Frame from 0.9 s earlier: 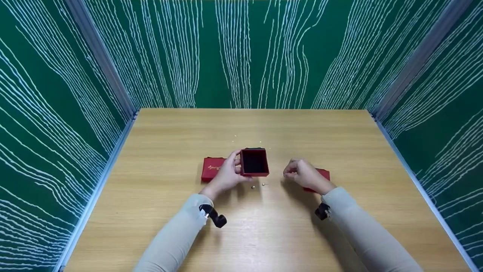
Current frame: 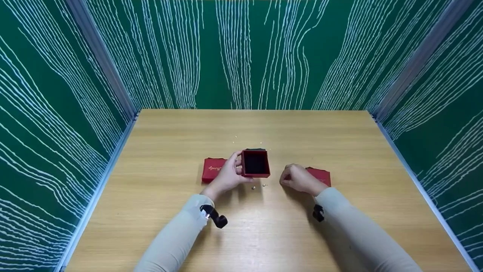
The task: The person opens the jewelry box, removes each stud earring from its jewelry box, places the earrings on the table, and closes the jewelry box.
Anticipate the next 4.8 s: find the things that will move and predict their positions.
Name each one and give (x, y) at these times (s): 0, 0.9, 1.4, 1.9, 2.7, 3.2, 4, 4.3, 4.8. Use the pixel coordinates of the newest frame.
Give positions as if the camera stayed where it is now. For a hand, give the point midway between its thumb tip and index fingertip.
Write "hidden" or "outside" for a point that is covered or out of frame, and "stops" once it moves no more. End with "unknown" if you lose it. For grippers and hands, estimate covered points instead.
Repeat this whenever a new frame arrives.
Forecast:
red jewelry box lid with gold lettering: (318, 179) (318, 179) (318, 182) (317, 180) (317, 181) (314, 176) (300, 163) (293, 161) (281, 159)
right hand: (291, 181) (305, 169) (314, 172) (319, 178) (321, 179) (318, 174) (305, 163) (299, 161) (287, 160)

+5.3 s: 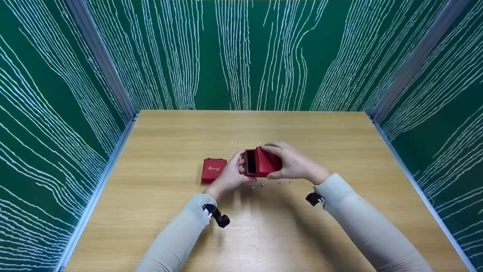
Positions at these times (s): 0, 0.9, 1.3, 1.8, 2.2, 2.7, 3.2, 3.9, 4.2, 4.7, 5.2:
red jewelry box base with black lining: (255, 163) (256, 166) (259, 165) (261, 165) (262, 165) (264, 166) (266, 166) (283, 155) (287, 158) (290, 163) (290, 164)
red jewelry box lid with gold lettering: (268, 161) (260, 163) (260, 161) (261, 161) (262, 161) (264, 162) (266, 162) (283, 152) (287, 154) (290, 159) (290, 161)
left hand: (262, 163) (265, 163) (264, 162) (264, 162) (266, 160) (264, 155) (267, 155) (278, 154) (285, 156) (291, 159) (292, 158)
right hand: (273, 161) (265, 162) (271, 150) (277, 152) (279, 154) (281, 155) (284, 155) (301, 147) (305, 149) (309, 155) (310, 158)

